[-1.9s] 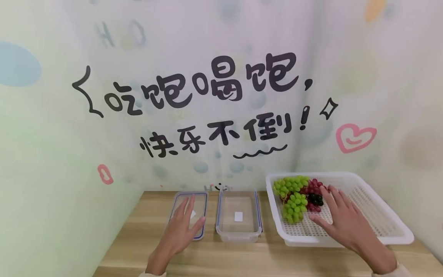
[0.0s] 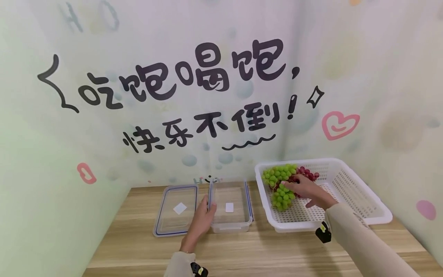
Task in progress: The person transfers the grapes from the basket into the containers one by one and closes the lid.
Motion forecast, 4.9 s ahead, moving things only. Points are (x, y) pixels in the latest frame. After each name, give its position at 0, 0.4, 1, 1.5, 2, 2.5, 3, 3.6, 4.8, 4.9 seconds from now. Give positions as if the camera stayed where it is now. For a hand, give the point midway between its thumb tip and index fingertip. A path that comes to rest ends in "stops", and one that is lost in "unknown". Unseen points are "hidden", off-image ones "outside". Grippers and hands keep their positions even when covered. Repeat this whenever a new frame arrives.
green grape bunch: (283, 196) (283, 196) (282, 196) (282, 196) (281, 197) (283, 191) (283, 186) (281, 179) (262, 175) (258, 175)
right hand: (288, 181) (283, 186) (282, 188) (282, 189) (285, 188) (287, 184) (289, 178) (286, 172) (264, 166) (261, 167)

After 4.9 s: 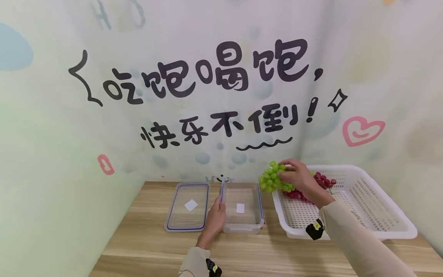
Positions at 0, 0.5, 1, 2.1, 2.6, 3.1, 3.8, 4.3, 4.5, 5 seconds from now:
green grape bunch: (273, 177) (261, 178) (251, 182) (238, 192) (235, 197) stops
right hand: (276, 169) (264, 171) (255, 175) (242, 184) (238, 188) (238, 185) (244, 181) (253, 171) (258, 167) (277, 162)

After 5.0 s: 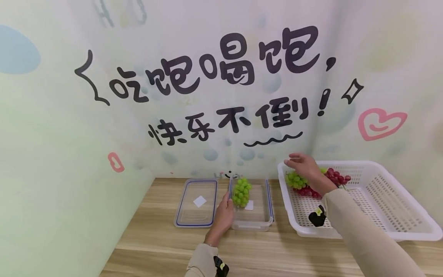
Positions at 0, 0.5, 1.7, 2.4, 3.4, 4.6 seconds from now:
green grape bunch: (298, 180) (298, 180) (298, 180) (303, 178) (304, 179) (304, 173)
right hand: (286, 158) (306, 155) (320, 164) (309, 170) (308, 171) (313, 164)

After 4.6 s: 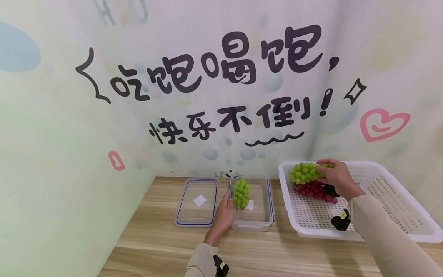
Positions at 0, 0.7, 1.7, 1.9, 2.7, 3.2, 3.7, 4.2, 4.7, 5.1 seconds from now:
green grape bunch: (306, 173) (303, 166) (281, 172) (277, 175) (263, 184) (257, 189) (252, 195) (249, 204) (248, 207) (248, 208)
right hand: (315, 164) (312, 160) (291, 164) (287, 167) (272, 176) (268, 180) (261, 187) (255, 194) (253, 198) (251, 202)

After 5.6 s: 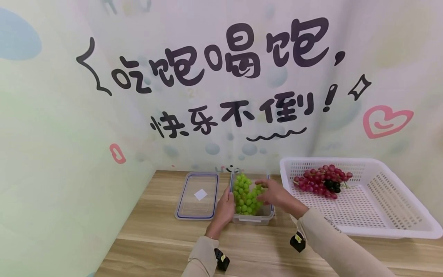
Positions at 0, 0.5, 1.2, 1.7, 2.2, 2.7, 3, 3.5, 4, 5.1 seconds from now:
right hand: (255, 191) (260, 184) (265, 179) (275, 174) (286, 168) (297, 162) (305, 160) (318, 158) (329, 158) (335, 164)

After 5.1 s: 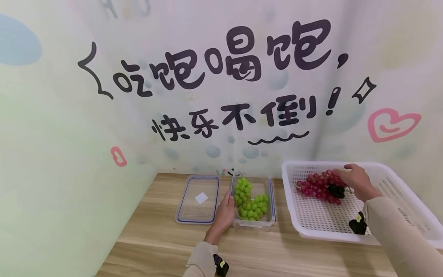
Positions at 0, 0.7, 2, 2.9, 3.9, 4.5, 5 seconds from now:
red grape bunch: (325, 178) (325, 178) (320, 173) (318, 173) (310, 174) (303, 174) (292, 173)
right hand: (339, 169) (332, 172) (334, 178) (334, 170) (329, 165) (324, 164) (319, 162)

